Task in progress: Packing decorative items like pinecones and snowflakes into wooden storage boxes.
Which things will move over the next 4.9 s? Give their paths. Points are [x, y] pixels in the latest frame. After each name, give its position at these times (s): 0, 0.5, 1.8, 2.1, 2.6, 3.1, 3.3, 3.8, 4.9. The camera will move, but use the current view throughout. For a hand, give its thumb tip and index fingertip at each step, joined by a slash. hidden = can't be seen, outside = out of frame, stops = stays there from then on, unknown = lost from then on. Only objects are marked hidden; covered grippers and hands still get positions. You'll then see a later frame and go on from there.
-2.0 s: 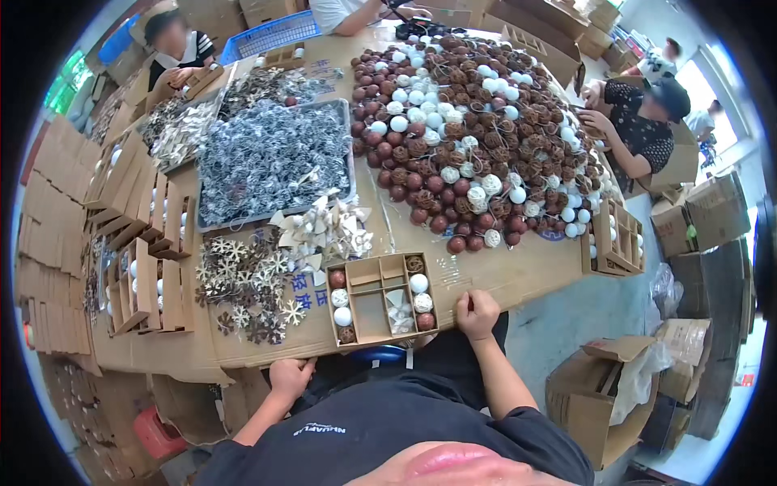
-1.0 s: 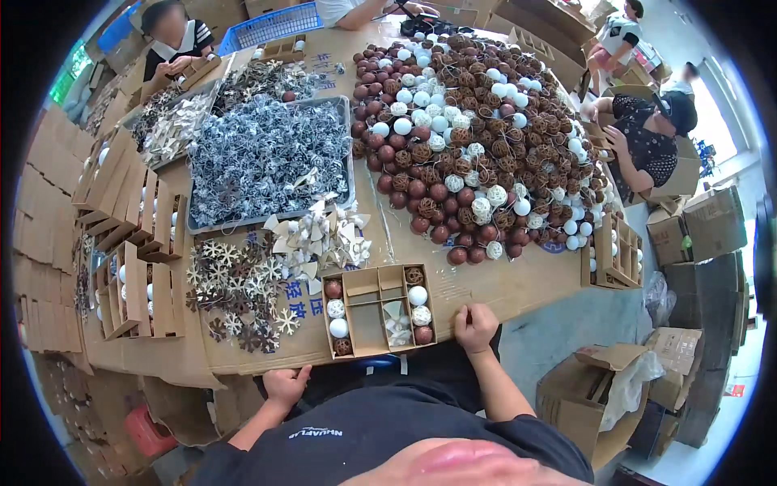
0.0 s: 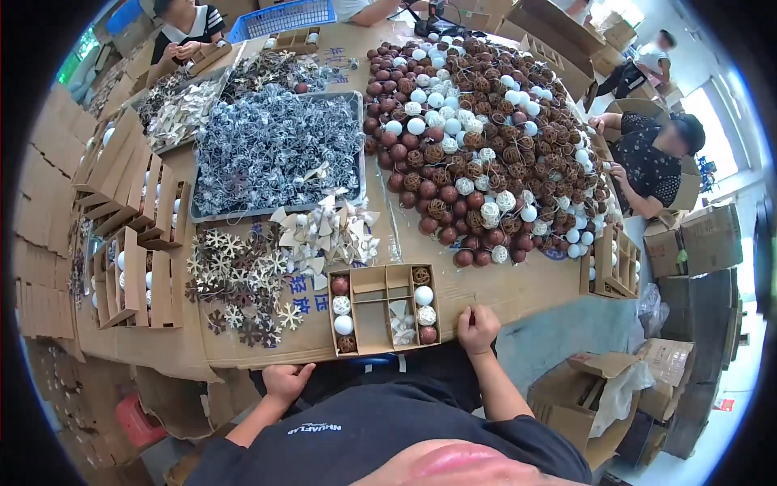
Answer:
left hand: [314, 365]/[301, 374] [311, 362]/[302, 373] [309, 360]/[301, 370] [312, 360]/[299, 374] [310, 360]/[300, 372] [311, 361]/[299, 373] [311, 361]/[298, 373] [310, 360]/[297, 374] [327, 368]/[320, 369]
right hand: [467, 306]/[469, 310] [466, 306]/[469, 309] [467, 304]/[469, 306] [466, 307]/[468, 311] [466, 304]/[468, 308] [467, 305]/[469, 308] [466, 304]/[469, 309] [467, 304]/[469, 308] [432, 289]/[440, 289]

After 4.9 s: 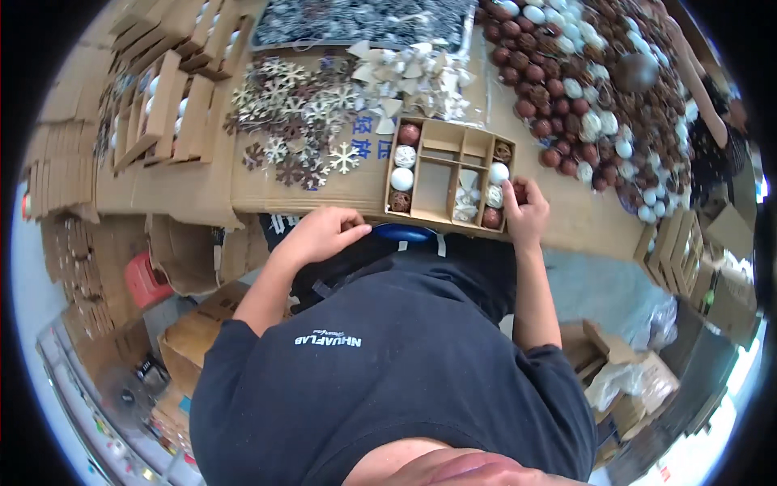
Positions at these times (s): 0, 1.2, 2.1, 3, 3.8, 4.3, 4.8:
bunch of brown and cream wooden snowflakes: hidden [276, 85] [330, 95] [408, 154] [374, 139] [359, 136] [367, 128]
left hand: [367, 230]/[358, 231] [248, 79]/[300, 65] [341, 104]/[328, 70] [398, 157]/[398, 145] [366, 152]/[361, 138] [347, 124]/[360, 122] [353, 130]/[361, 126]
right hand: [506, 182]/[513, 186] [511, 177]/[512, 181] [509, 166]/[509, 164] [438, 165]/[447, 154] [383, 156]/[387, 122] [385, 157]/[386, 141] [372, 161]/[378, 143]

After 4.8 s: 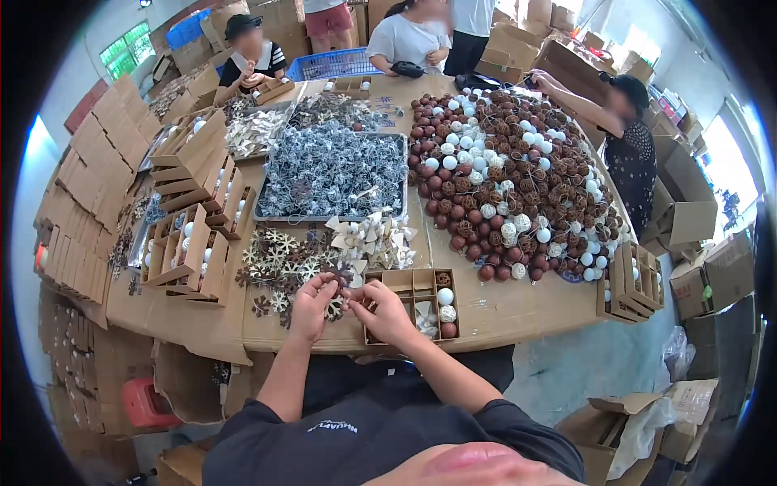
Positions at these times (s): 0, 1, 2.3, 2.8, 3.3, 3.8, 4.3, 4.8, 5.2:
bunch of brown and cream wooden snowflakes: [344, 282] [356, 296] [354, 296] [357, 295] [376, 292] [367, 299] [377, 291] [373, 291] [368, 292]
left hand: [333, 284]/[339, 281] [332, 275]/[339, 272] [363, 305]/[359, 291] [353, 295]/[351, 285] [360, 299]/[361, 293] [351, 290]/[350, 290] [363, 305]/[358, 304] [360, 301]/[361, 296] [364, 300]/[362, 297]
right hand: [350, 306]/[353, 293] [357, 300]/[362, 293] [365, 299]/[362, 289] [361, 300]/[359, 292] [375, 288]/[376, 288] [360, 306]/[365, 291] [378, 289]/[386, 279] [378, 292]/[376, 275] [377, 296]/[380, 278]

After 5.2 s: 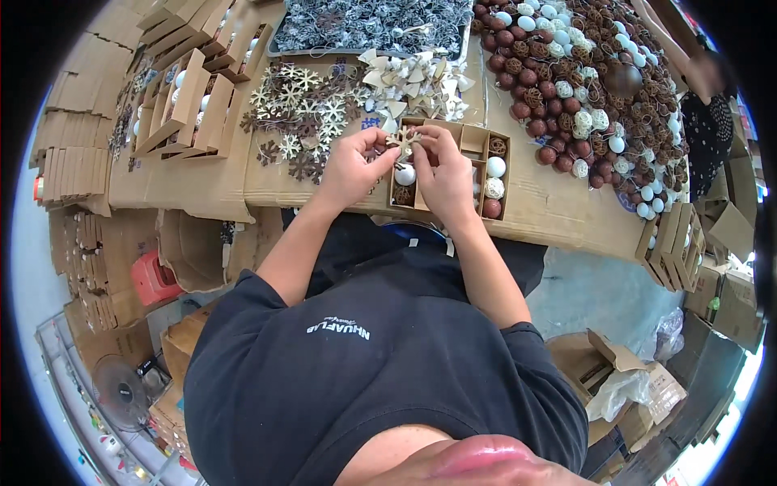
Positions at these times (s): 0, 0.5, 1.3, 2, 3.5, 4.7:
bunch of brown and cream wooden snowflakes: [404, 142] [401, 150] [403, 159] [407, 157] [386, 142] [408, 154]
left hand: [397, 152]/[395, 147] [391, 156]/[389, 153] [403, 158]/[395, 147] [400, 169]/[397, 159] [374, 134]/[375, 135] [391, 148]/[395, 156]
right hand: [414, 149]/[422, 129] [408, 154]/[416, 137] [406, 150]/[414, 146] [427, 142]/[427, 138] [402, 168]/[411, 159] [426, 157]/[425, 154]

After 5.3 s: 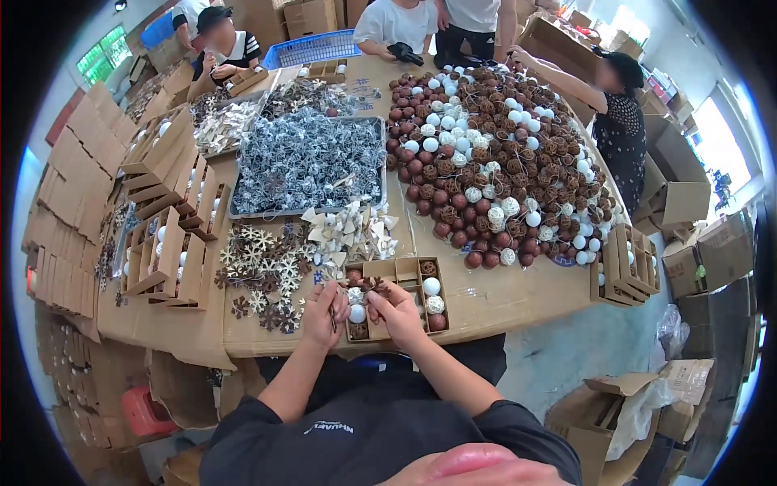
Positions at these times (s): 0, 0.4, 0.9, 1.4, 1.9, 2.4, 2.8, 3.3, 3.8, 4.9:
bunch of brown and cream wooden snowflakes: [362, 288] [349, 308] [355, 288] [364, 284] [381, 281] [386, 292] [381, 295] [384, 293] [384, 291] [370, 292]
left hand: [328, 281]/[336, 289] [309, 281]/[320, 295] [351, 294]/[357, 289] [361, 314]/[361, 288] [351, 318]/[351, 283] [366, 320]/[367, 290] [364, 323]/[369, 288] [381, 326]/[372, 290] [369, 300]/[358, 297] [356, 299]/[354, 291]
right hand: [372, 292]/[364, 287] [363, 303]/[363, 295] [356, 295]/[361, 287] [370, 280]/[372, 281] [373, 280]/[377, 255] [389, 276]/[390, 263] [383, 280]/[383, 267] [383, 277]/[383, 264] [403, 250]/[402, 243] [380, 283]/[387, 276]

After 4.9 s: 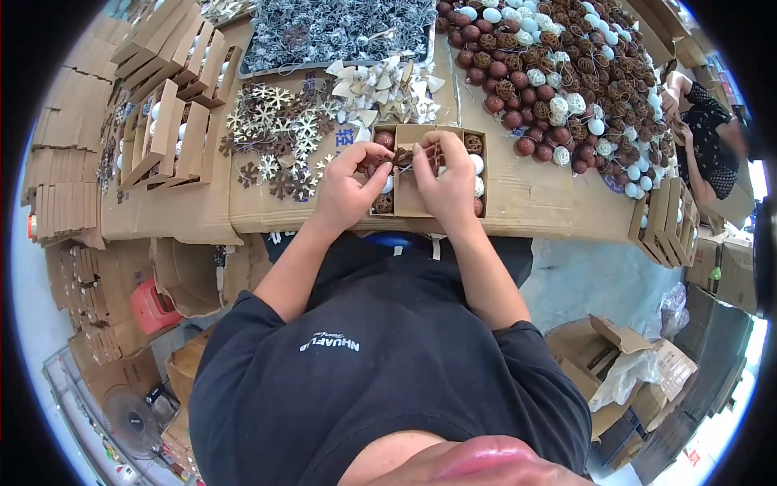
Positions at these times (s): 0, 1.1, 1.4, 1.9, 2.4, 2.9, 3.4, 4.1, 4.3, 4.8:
bunch of brown and cream wooden snowflakes: [402, 159] [390, 148] [392, 154] [395, 173] [407, 164] [404, 175] [405, 173] [403, 173] [387, 175] [389, 175]
left hand: [384, 166]/[383, 156] [312, 159]/[323, 144] [296, 138]/[325, 155] [365, 186]/[380, 171] [398, 164]/[397, 141] [389, 179]/[397, 172] [384, 178]/[397, 175] [380, 170]/[406, 142] [407, 185]/[403, 141] [373, 172]/[377, 130]
right hand: [417, 149]/[426, 143] [453, 136]/[449, 129] [458, 137]/[447, 130] [403, 151]/[403, 159] [424, 146]/[420, 149] [414, 165]/[403, 157] [418, 162]/[411, 160] [416, 181]/[420, 137] [399, 196]/[395, 142] [410, 179]/[403, 168]

